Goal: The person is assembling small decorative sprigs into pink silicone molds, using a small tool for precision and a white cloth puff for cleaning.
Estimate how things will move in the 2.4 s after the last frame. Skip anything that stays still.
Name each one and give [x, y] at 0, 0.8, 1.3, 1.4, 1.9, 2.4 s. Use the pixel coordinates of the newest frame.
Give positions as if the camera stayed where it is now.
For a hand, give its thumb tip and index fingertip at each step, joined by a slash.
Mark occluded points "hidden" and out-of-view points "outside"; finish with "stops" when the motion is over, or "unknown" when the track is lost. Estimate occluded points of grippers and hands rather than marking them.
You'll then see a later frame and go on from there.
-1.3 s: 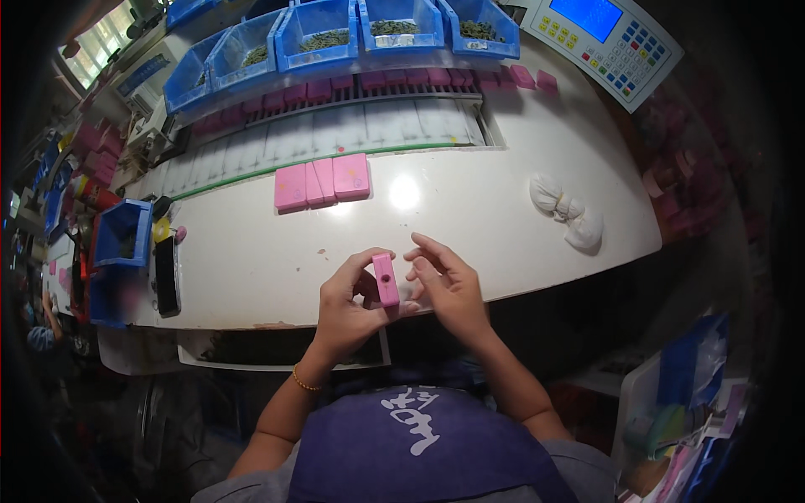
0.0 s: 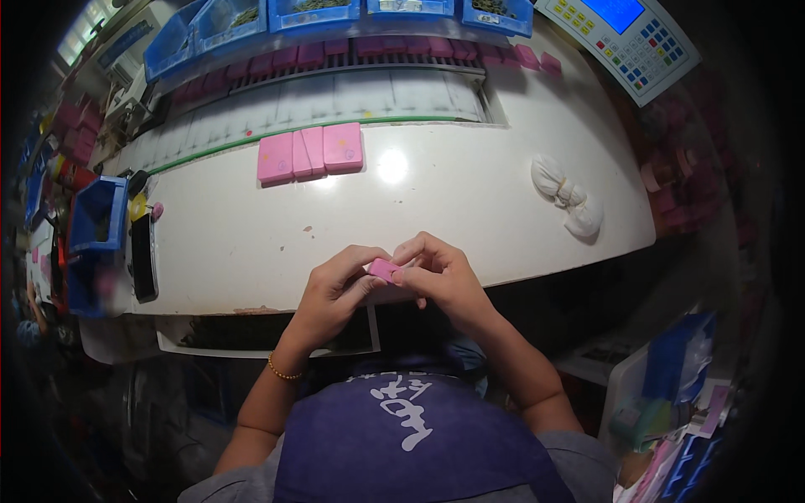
left hand: [377, 279]/[384, 261] [376, 279]/[385, 260] [380, 276]/[389, 254] [381, 275]/[390, 253] [384, 274]/[395, 238] [406, 286]/[389, 240]
right hand: [397, 275]/[396, 266] [394, 269]/[396, 264] [395, 268]/[402, 264] [394, 266]/[403, 263] [416, 223]/[409, 231] [393, 289]/[393, 240]

